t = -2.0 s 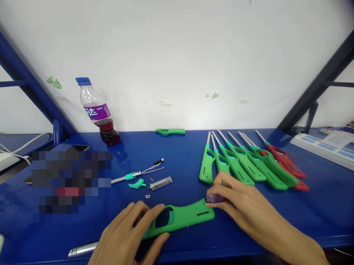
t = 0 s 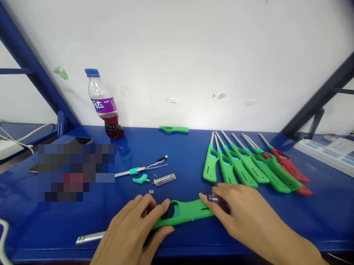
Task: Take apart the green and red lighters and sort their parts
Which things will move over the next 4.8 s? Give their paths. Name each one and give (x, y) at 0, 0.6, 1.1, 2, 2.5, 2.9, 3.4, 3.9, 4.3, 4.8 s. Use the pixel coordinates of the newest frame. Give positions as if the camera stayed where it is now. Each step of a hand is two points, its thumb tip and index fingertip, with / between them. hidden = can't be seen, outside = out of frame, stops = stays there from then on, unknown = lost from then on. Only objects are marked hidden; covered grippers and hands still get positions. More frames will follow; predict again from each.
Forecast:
purple-handled screwdriver: (217, 200) (216, 205) (217, 208) (248, 175) (248, 174) (240, 179) (235, 182) (231, 185) (230, 187) (255, 212)
right hand: (207, 192)/(219, 209) (214, 204)/(215, 211) (215, 207)/(220, 214) (259, 157)/(262, 192) (257, 156)/(260, 189) (254, 165)/(238, 174) (233, 183)/(231, 166) (223, 194)/(226, 173) (219, 200)/(227, 180) (232, 193)/(215, 187)

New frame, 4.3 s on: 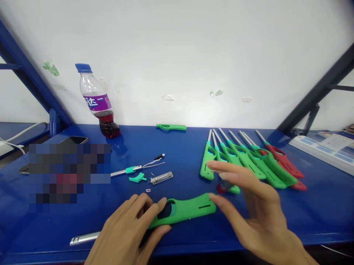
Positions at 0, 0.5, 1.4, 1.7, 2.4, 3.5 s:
purple-handled screwdriver: (226, 185) (251, 209) (219, 193) (217, 192) (197, 171) (158, 163)
right hand: (216, 197)/(223, 177) (228, 190)/(211, 185) (210, 191)/(210, 198) (212, 189)/(211, 198) (189, 173)/(188, 175) (157, 164)/(160, 164)

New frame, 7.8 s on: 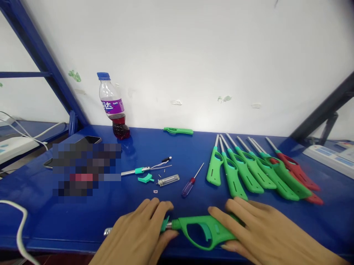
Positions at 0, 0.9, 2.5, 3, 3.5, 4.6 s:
green lighter body: (209, 230) (197, 224) (213, 224) (214, 224) (215, 222) (210, 223)
teal lighter trigger: (207, 231) hidden hidden (147, 193) stops
clear fuel tank: hidden hidden (222, 218) (223, 217) (256, 196) (181, 187)
metal nozzle tube with white wires: (165, 225) (163, 219) (161, 216) (143, 216) (142, 223) (161, 223)
right hand: (231, 242)/(209, 213) (192, 226)/(198, 220) (234, 223)/(221, 213) (237, 225)/(224, 214) (274, 214)/(256, 196) (192, 185)/(182, 186)

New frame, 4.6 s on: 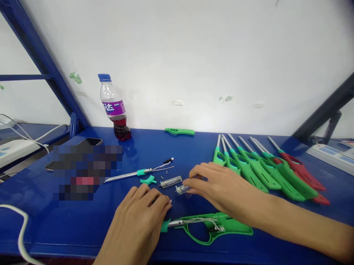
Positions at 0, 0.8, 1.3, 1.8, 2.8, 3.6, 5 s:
green lighter body: (215, 226) (213, 228) (214, 228) (211, 226) (209, 224) stops
metal nozzle tube with white wires: (165, 226) (161, 225) (153, 213) (144, 198) (145, 158) (142, 167) (153, 150)
metal nozzle tube with black igniter: (141, 172) (141, 172) (141, 172) (141, 172) (141, 172) (151, 162) (157, 147)
left hand: (161, 200)/(165, 207) (154, 233)/(176, 217) unknown
right hand: (195, 186)/(185, 187) (230, 236)/(215, 218) (227, 233)/(214, 219) (224, 232)/(213, 217) (226, 231)/(213, 214) (227, 232)/(212, 214) (234, 237)/(213, 213)

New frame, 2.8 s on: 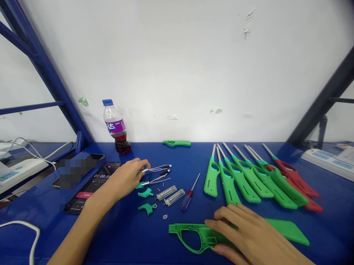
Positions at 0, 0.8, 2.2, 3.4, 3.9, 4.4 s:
metal nozzle tube with white wires: (144, 171) (141, 179) (152, 162) (159, 155) (161, 153) hidden
metal nozzle tube with black igniter: (141, 185) (149, 175) (156, 160) (161, 153) (163, 151) hidden
empty green lighter casing: (177, 143) (177, 143) (177, 143) (177, 143) (186, 144) hidden
left hand: (151, 173)/(148, 169) (143, 180)/(146, 179) (157, 166)/(156, 161) (161, 161)/(160, 153) (162, 159)/(161, 152) unknown
right hand: (215, 240)/(206, 225) (216, 241)/(205, 224) (221, 246)/(205, 224) (185, 151)/(182, 144) (193, 149)/(191, 143) unknown

